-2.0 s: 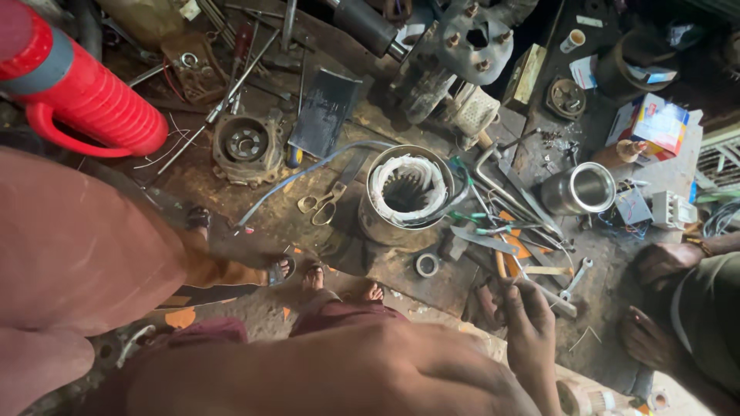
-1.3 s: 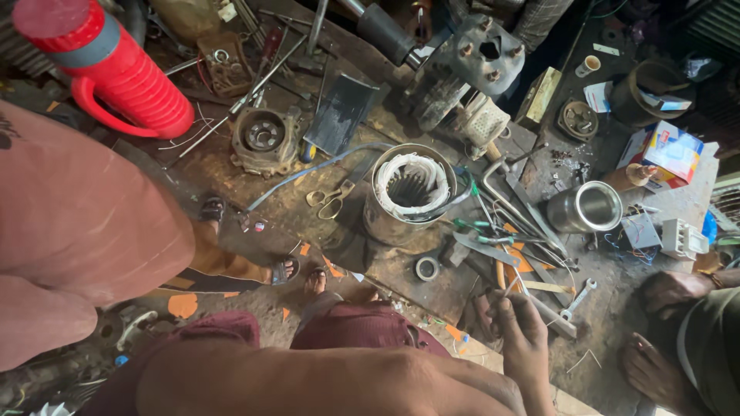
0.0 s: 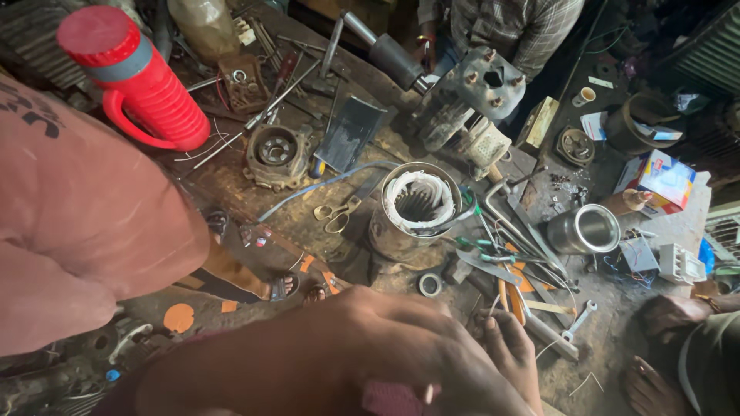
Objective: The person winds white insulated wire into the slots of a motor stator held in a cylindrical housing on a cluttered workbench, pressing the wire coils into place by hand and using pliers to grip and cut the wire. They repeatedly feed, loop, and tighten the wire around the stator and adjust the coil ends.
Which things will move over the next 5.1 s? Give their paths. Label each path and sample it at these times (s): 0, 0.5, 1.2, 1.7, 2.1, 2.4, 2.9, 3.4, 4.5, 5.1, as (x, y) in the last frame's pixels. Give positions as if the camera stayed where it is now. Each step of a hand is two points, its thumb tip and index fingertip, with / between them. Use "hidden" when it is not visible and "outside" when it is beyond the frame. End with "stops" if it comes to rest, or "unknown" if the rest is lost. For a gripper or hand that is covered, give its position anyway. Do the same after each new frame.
small paper tea cup: hidden (464, 408) hidden hidden hidden hidden hidden hidden (398, 337) (486, 409)
thin pale wedge stick: (494, 305) (486, 306) (465, 295) (442, 283) (429, 287) (427, 291) (420, 293) (421, 290) hidden hidden
left hand: outside/(478, 415) outside/(462, 379) (309, 323)/(365, 321) (246, 251)/(310, 248) (237, 271)/(285, 273) (228, 282)/(264, 293) (334, 252)/(348, 244) (332, 271)/(336, 233) (350, 287)/(407, 252) (515, 410)/(542, 380)
right hand: (489, 323)/(481, 318) (481, 323)/(473, 323) (459, 312)/(455, 308) (436, 297)/(435, 292) (423, 302)/(421, 296) (421, 307)/(418, 301) (412, 308)/(411, 303) (414, 305)/(412, 301) (419, 342)/(453, 319) (488, 399)/(527, 400)

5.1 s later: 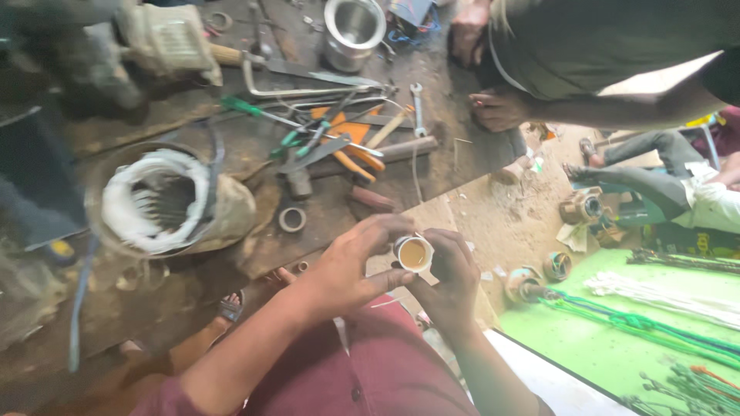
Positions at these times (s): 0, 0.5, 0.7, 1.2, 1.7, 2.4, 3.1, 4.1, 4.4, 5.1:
small paper tea cup: (413, 253) (482, 179) (486, 165) (479, 158) stops
cylindrical motor stator with white windings and cable: (171, 202) (171, 202) (171, 202) (181, 182) (163, 204) (162, 206) (164, 190) (161, 189) (153, 189) (154, 197)
thin pale wedge stick: hidden hidden hidden hidden (262, 182) (170, 147) hidden (145, 138) (210, 98) hidden
left hand: (412, 278)/(413, 227) (330, 265)/(315, 234) (256, 257)/(218, 241) (243, 177)/(207, 203) (176, 264)/(152, 243) (137, 262)/(152, 239) (189, 225)/(180, 203) (199, 212)/(189, 195) (179, 212)/(172, 185) (194, 260)/(189, 261)
right hand: (399, 269)/(422, 239) (471, 165)/(494, 156) (483, 149)/(499, 133) (487, 166)/(508, 160) (291, 198)/(284, 197) (186, 180)/(185, 146) (171, 156)/(158, 122) (160, 147)/(128, 112) (222, 106)/(207, 110) (238, 177)/(223, 134)

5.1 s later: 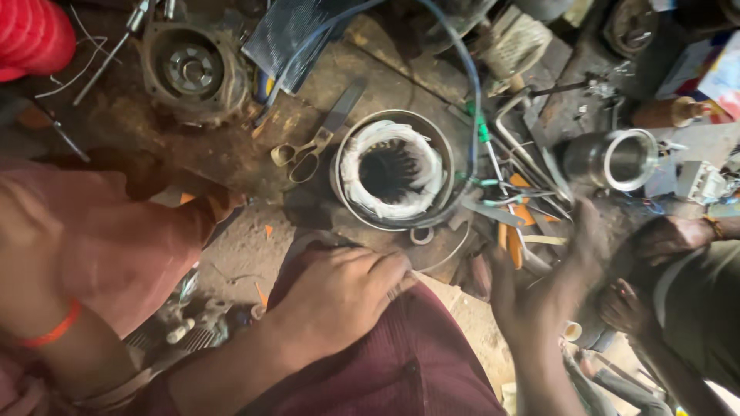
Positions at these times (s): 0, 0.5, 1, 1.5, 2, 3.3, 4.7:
cylindrical motor stator with white windings and cable: (391, 171) (391, 171) (388, 167) (386, 164) (388, 174) (376, 165) (371, 152)
thin pale wedge stick: hidden hidden (407, 178) hidden hidden hidden (379, 209)
left hand: (409, 285)/(399, 274) (351, 226)/(366, 199) (354, 185)/(354, 185) (359, 197)/(356, 191) (333, 231)/(349, 218) (337, 231)/(357, 207) (375, 214)/(362, 202)
right hand: (483, 248)/(500, 202) (467, 236)/(467, 222) (445, 183)/(437, 169) (433, 184)/(419, 159) (419, 194)/(401, 156) (396, 193)/(395, 197) (403, 222)/(399, 216)

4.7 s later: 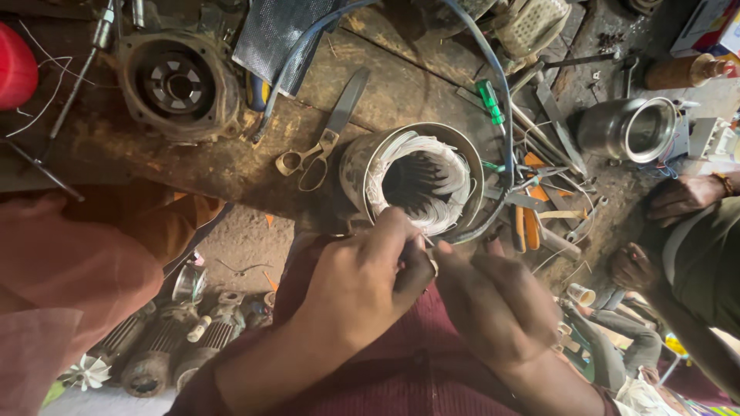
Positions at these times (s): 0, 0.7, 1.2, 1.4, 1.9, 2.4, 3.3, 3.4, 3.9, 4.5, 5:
left hand: (425, 248)/(411, 239) (377, 269)/(397, 242) (373, 276)/(394, 250) (373, 275)/(397, 247) (379, 268)/(391, 242) (385, 267)/(396, 238) (383, 265)/(396, 234) (380, 265)/(395, 234) stops
right hand: (453, 251)/(454, 251) (453, 202)/(444, 182) (446, 206)/(436, 178) (440, 219)/(426, 177) (438, 205)/(427, 196) (430, 205)/(424, 204) (427, 203)/(420, 205) (426, 210)/(418, 205) (429, 208)/(425, 202) (433, 213)/(423, 208) (431, 208)/(413, 201)

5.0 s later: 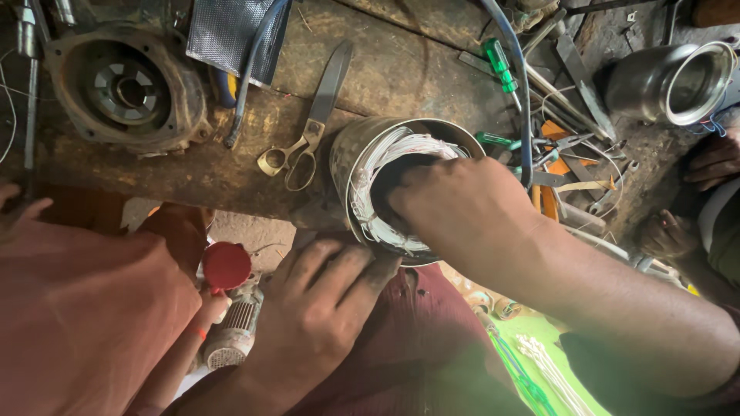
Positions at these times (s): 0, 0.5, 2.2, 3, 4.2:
green-handled pliers: (506, 147) (506, 147) hidden (470, 342) (451, 323)
left hand: (371, 292)/(385, 255) (374, 289)/(392, 257) (383, 282)/(392, 255) (369, 291)/(385, 251) (374, 288)/(385, 248)
right hand: (432, 214)/(412, 206) (430, 225)/(412, 211) outside (533, 385)/(494, 359) (485, 368)/(455, 342)

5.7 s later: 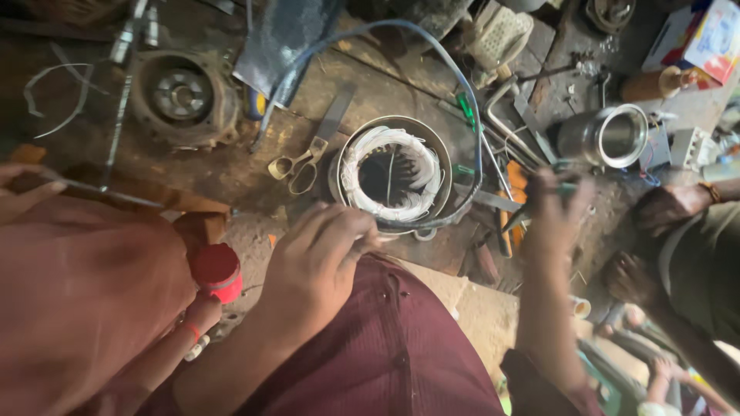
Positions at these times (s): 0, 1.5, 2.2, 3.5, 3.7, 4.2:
green-handled pliers: (541, 199) hidden (485, 199) stops
thin pale wedge stick: (390, 179) (377, 238) (360, 245) (485, 307) hidden hidden
left hand: (373, 241)/(366, 235) (375, 255)/(368, 239) (360, 261)/(356, 241) (230, 222)/(217, 194) (312, 299)/(337, 276) (494, 351)/(510, 334)
right hand: (546, 175)/(559, 180) (409, 263)/(406, 250) (373, 255)/(374, 240) (478, 283)/(491, 267) (576, 252)/(619, 247) (525, 361)/(524, 348)

